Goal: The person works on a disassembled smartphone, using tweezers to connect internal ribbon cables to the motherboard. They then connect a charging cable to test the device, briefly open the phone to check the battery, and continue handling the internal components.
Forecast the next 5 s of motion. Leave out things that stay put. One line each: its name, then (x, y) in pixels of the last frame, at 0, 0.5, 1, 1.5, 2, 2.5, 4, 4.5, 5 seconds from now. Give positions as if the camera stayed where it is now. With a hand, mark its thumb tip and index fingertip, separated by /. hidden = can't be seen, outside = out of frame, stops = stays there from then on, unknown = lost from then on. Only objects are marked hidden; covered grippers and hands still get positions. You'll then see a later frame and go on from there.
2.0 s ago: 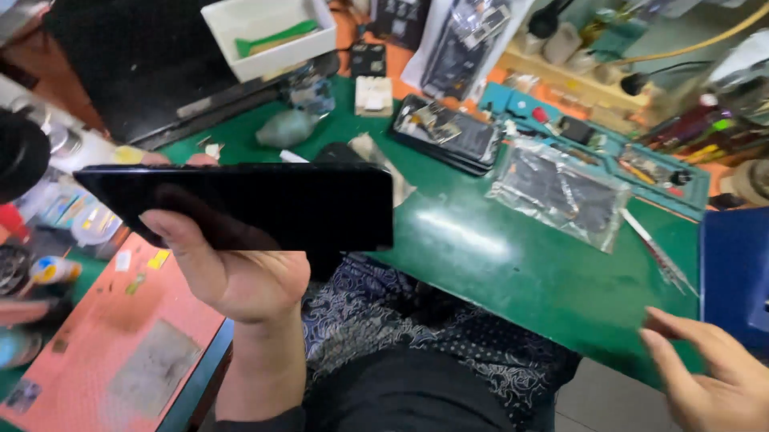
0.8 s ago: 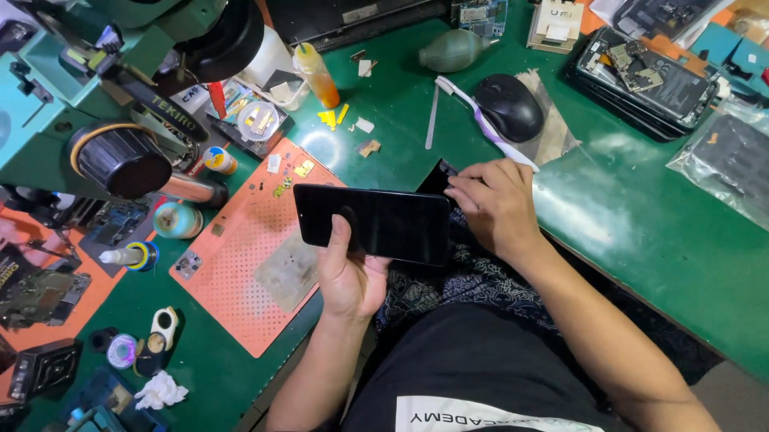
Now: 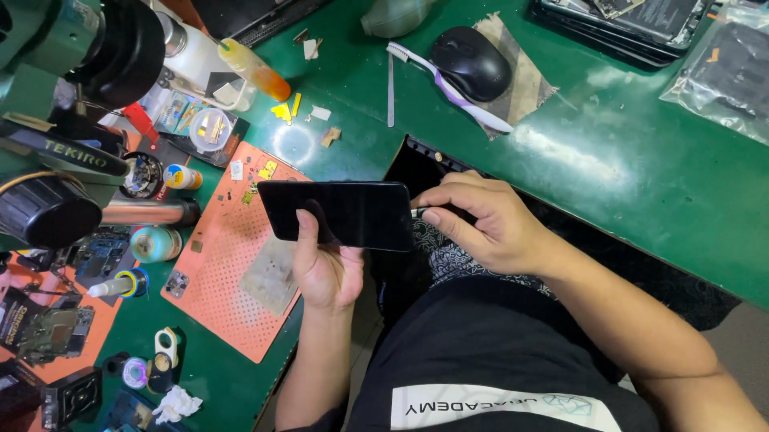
black smartphone with exposed battery: (336, 215) (333, 213) (342, 216) (367, 189) (372, 187) (373, 187) (374, 186) (375, 186) (391, 213)
left hand: (298, 212)/(310, 190) (297, 214)/(302, 191) (323, 216)/(316, 204) (358, 189)/(347, 175) (363, 185)/(344, 165) (363, 186)/(344, 166) (365, 186)/(350, 171) (365, 186)/(351, 169) (384, 216)/(376, 200)
right hand: (426, 209)/(411, 205) (426, 211)/(414, 207) (437, 210)/(427, 210) (541, 140)/(531, 135) (526, 153)/(519, 148) (525, 153)/(518, 148) (522, 156)/(515, 150) (521, 157)/(514, 151) (490, 199)/(496, 163)

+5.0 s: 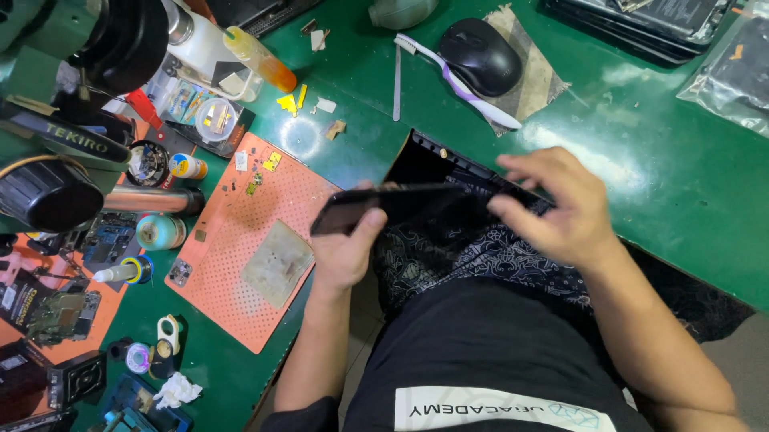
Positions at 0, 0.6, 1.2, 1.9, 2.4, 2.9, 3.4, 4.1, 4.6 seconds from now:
black smartphone with exposed battery: (390, 206) (462, 289) (462, 284) (454, 288) (452, 288) (455, 289) (460, 295) (454, 307) (419, 232)
left hand: (384, 209)/(375, 193) (400, 307)/(423, 311) (423, 306)/(440, 310) (427, 312)/(432, 315) (421, 318)/(427, 316) (423, 305)/(435, 314) (410, 294)/(436, 291) (422, 297)/(454, 270) (418, 254)/(416, 238)
right hand: (493, 195)/(500, 159) (503, 238)/(497, 231) (498, 239)/(501, 231) (493, 264)/(553, 219) (494, 264)/(545, 219) (499, 244)/(505, 226) (509, 236)/(510, 223) (481, 266)/(474, 247) (469, 250)/(468, 254)

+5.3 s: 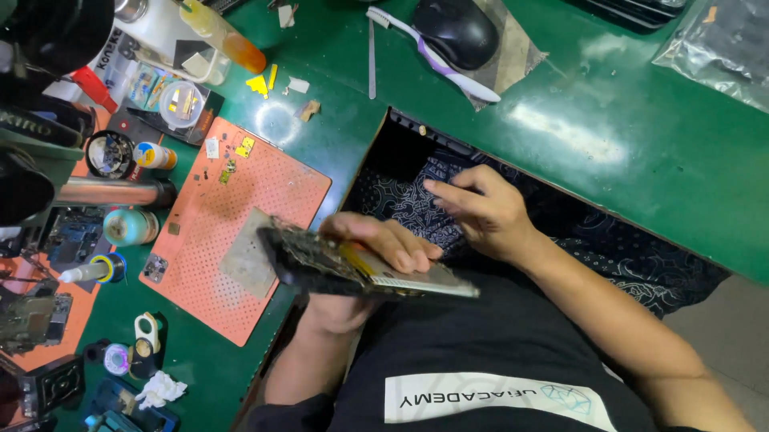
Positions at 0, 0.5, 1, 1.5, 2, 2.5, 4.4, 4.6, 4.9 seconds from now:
black smartphone with exposed battery: (367, 266) (428, 243) (452, 254) (459, 263) (480, 267) (616, 198) (736, 195) stops
thin flat metal pry tool: (371, 60) (371, 60) (371, 60) (371, 60) (371, 60) (371, 60) (359, 39) (361, 45) (368, 49)
left hand: (345, 285)/(383, 228) (376, 203)/(487, 173) (405, 242)/(508, 191) (433, 244)/(521, 206) (454, 226)/(519, 237) (620, 163)/(629, 184) (342, 74)/(339, 68) (363, 87)/(339, 73) (348, 97)/(341, 85)
right hand: (440, 198)/(434, 181) (516, 289)/(515, 290) (510, 355)/(511, 322) (520, 314)/(508, 281) (530, 275)/(547, 239) (629, 262)/(717, 184) unknown

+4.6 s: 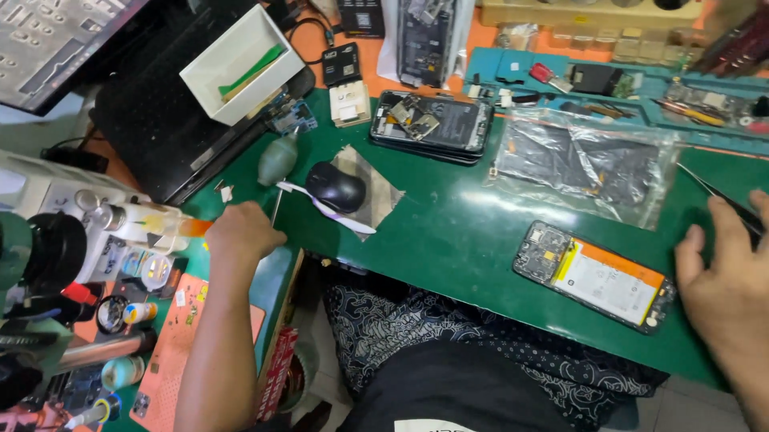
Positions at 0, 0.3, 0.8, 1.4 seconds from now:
thin flat metal pry tool: (276, 209) (281, 211) (233, 264) (744, 394)
left hand: (276, 241)/(260, 233) (265, 251)/(263, 240) (211, 275)/(215, 265) (330, 192)/(297, 150)

